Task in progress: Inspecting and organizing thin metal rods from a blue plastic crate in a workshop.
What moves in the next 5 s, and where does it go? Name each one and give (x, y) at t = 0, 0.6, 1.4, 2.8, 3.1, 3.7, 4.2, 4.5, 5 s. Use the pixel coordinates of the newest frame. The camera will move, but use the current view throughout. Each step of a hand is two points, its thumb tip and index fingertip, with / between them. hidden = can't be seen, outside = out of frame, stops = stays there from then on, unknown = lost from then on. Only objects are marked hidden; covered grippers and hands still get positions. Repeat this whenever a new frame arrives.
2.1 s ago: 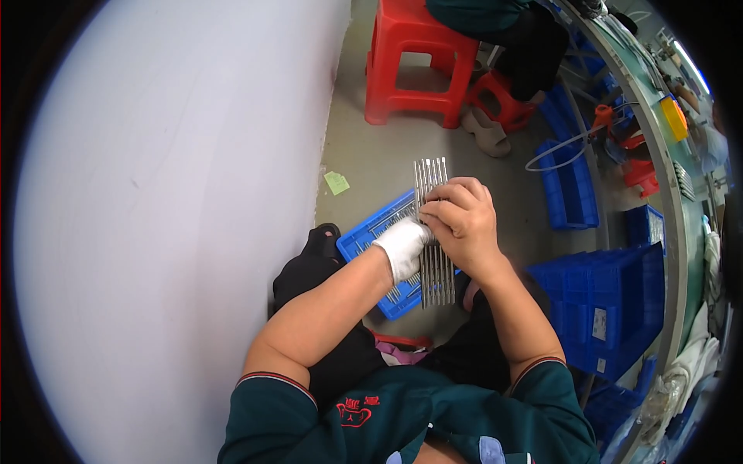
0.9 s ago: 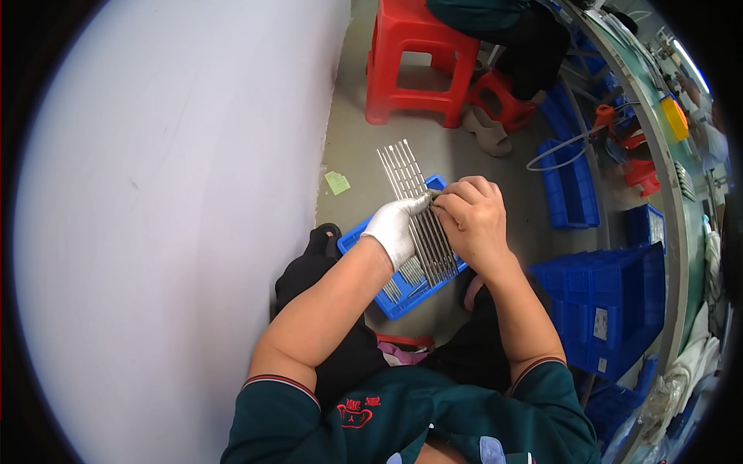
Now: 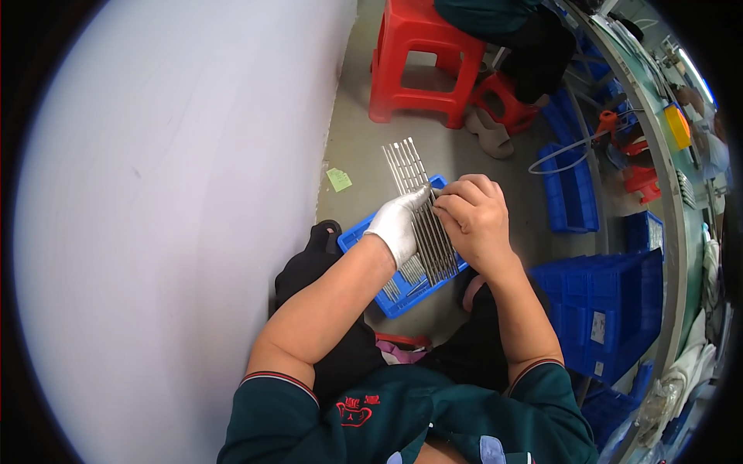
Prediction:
right hand: (443, 209)/(445, 204) (442, 209)/(444, 202) (433, 212)/(435, 206) (435, 209)/(438, 204) (432, 211)/(435, 204) (432, 212)/(433, 208) stops

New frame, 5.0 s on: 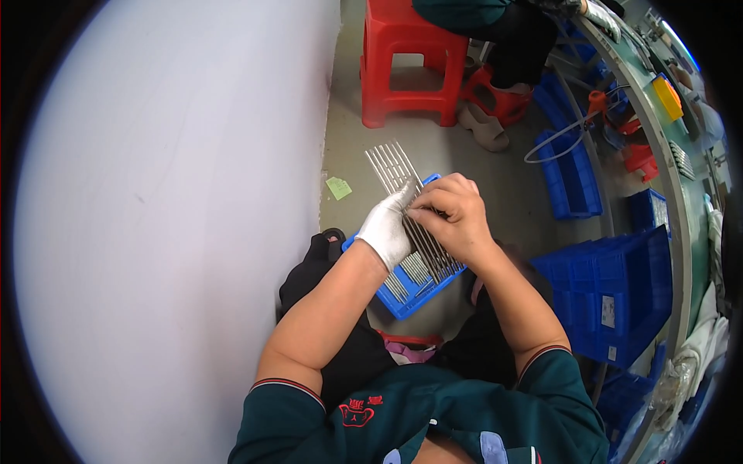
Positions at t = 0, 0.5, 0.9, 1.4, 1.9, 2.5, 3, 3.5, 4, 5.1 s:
bunch of thin metal rods: (413, 212) (399, 201) stops
left hand: (405, 178)/(427, 182) (400, 181)/(410, 176) stops
right hand: (421, 211)/(422, 207) (441, 207)/(444, 202) (442, 209)/(444, 204) (441, 209)/(442, 204) (436, 211)/(438, 206) (434, 214)/(434, 209) (434, 214)/(437, 211) (430, 213)/(435, 210) stops

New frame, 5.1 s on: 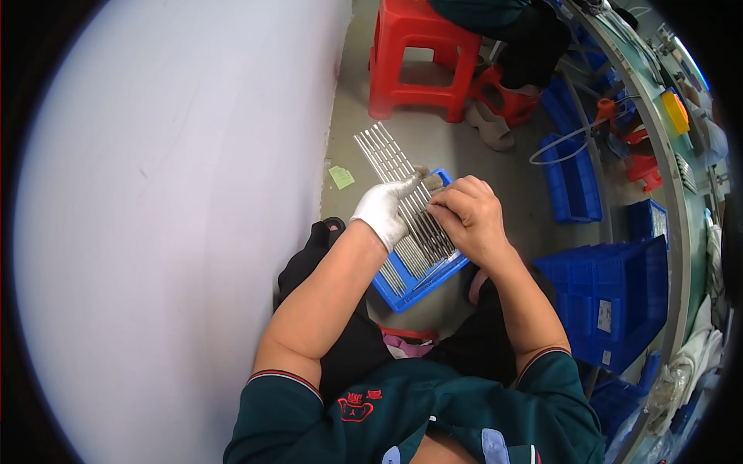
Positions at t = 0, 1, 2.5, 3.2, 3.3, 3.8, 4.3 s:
right hand: (437, 207)/(439, 203) (440, 207)/(445, 204) (437, 214)/(440, 210) (426, 219)/(428, 217) (425, 216)/(427, 213) (433, 218)/(437, 213) (430, 223)/(433, 218)

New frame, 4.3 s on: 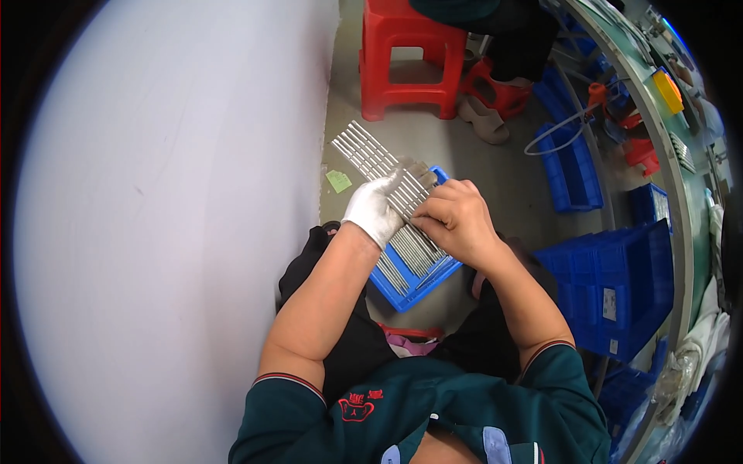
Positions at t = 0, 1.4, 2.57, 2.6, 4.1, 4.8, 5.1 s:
right hand: (422, 221)/(425, 216) (430, 210)/(434, 206) (433, 205)/(438, 202) stops

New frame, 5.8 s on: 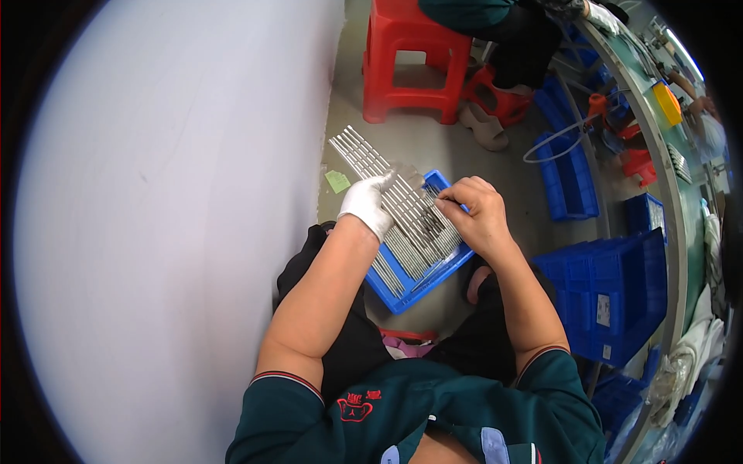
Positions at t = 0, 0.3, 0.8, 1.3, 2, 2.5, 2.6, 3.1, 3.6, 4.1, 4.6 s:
right hand: (442, 203)/(444, 202) (440, 208)/(442, 205) (442, 201)/(446, 198) (438, 206)/(441, 203) (440, 207)/(442, 203) (434, 213)/(436, 209) (431, 217)/(431, 213) (431, 212)/(433, 208) (427, 223)/(428, 218) (428, 215)/(430, 210) (425, 221)/(426, 218)

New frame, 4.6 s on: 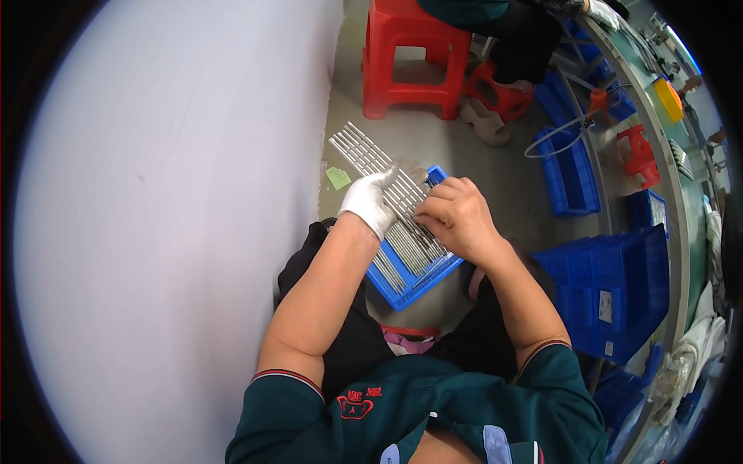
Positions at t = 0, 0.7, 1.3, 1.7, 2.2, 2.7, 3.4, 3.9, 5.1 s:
bunch of thin metal rods: (387, 183) (385, 184) (381, 178) (384, 184) (401, 181) (394, 188) (694, 187) (696, 197) (717, 228)
left hand: (393, 164)/(399, 161) (387, 162)/(394, 159) (385, 158)/(392, 155) (385, 160)/(394, 158) (399, 163)/(407, 161) (419, 162)/(410, 176) (675, 191)/(672, 166) (683, 193)/(679, 170) (594, 55)/(582, 35)
right hand: (427, 217)/(428, 213) (428, 219)/(430, 214) (429, 212)/(431, 206) (426, 220)/(429, 215) (452, 195)/(454, 189) (514, 176)/(510, 173) (536, 176)/(534, 172) (542, 179)/(543, 177) (637, 293)/(631, 291)

